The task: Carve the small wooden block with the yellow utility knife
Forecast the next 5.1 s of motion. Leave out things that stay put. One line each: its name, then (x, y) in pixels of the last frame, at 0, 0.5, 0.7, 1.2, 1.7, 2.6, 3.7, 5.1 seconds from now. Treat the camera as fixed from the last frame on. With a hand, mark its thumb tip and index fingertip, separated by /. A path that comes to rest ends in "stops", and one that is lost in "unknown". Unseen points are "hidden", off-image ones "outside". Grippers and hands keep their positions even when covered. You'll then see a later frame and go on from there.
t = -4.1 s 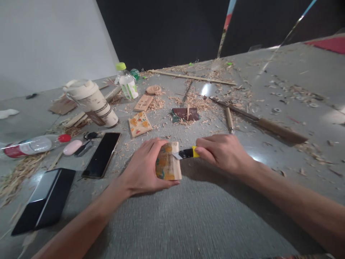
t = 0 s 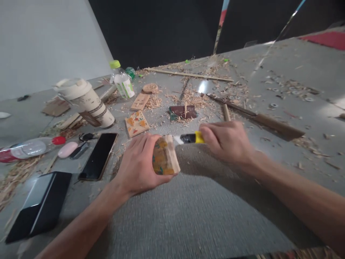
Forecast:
small wooden block with orange fruit pattern: (165, 155) (165, 157) (172, 166) (167, 159) (162, 154) (162, 159) (162, 158) (184, 187)
yellow utility knife: (199, 137) (195, 157) (204, 128) (196, 151) (197, 151) (198, 153) (195, 156) (207, 127)
left hand: (174, 170)/(163, 140) (176, 174)/(165, 142) (177, 181)/(170, 146) (179, 180)/(169, 147) (173, 169)/(160, 139) (175, 179)/(161, 138) (179, 184)/(161, 138) (189, 207)/(177, 155)
right hand: (202, 127)/(211, 143) (195, 144)/(204, 154) (208, 123)/(214, 139) (198, 135)/(208, 147) (195, 142)/(206, 153) (193, 167)/(203, 158) (198, 157)/(202, 160) (209, 124)/(217, 141)

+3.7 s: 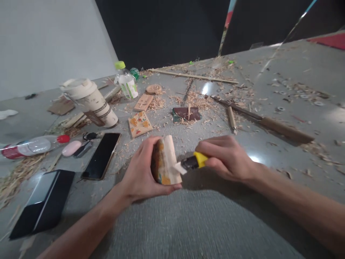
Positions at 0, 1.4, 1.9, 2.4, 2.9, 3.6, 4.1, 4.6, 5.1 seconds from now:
small wooden block with orange fruit pattern: (165, 160) (187, 191) (168, 162) (172, 166) (183, 184) (172, 168) (172, 168) (173, 171) (168, 163)
yellow utility knife: (199, 160) (212, 130) (202, 166) (208, 145) (206, 140) (204, 166) (205, 141) (205, 170) (199, 154)
left hand: (183, 187)/(165, 140) (193, 211)/(181, 157) (182, 184)/(167, 143) (186, 190)/(169, 146) (193, 210)/(182, 159) (189, 192)/(169, 148) (188, 194)/(169, 147) (194, 203)/(174, 151) (184, 191)/(169, 148)
right hand: (202, 161)/(206, 163) (214, 127)/(222, 144) (201, 156)/(212, 168) (211, 135)/(219, 150) (210, 131)/(220, 146) (203, 153)/(213, 164) (207, 132)/(217, 148) (203, 147)/(214, 161) (198, 144)/(210, 160)

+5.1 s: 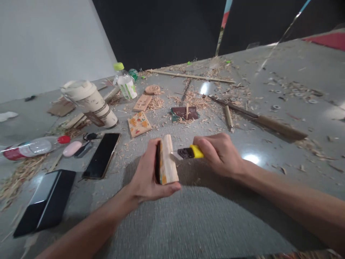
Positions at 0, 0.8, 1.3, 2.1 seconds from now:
small wooden block with orange fruit pattern: (167, 160) (155, 155) (154, 157) (154, 154)
yellow utility knife: (196, 152) (200, 135) (201, 137) (196, 141)
left hand: (182, 186)/(168, 146) (144, 156)/(165, 141) (137, 138)/(158, 128) (139, 133)/(158, 129)
right hand: (195, 141)/(207, 157) (200, 126)/(214, 143) (199, 127)/(214, 144) (193, 135)/(208, 148)

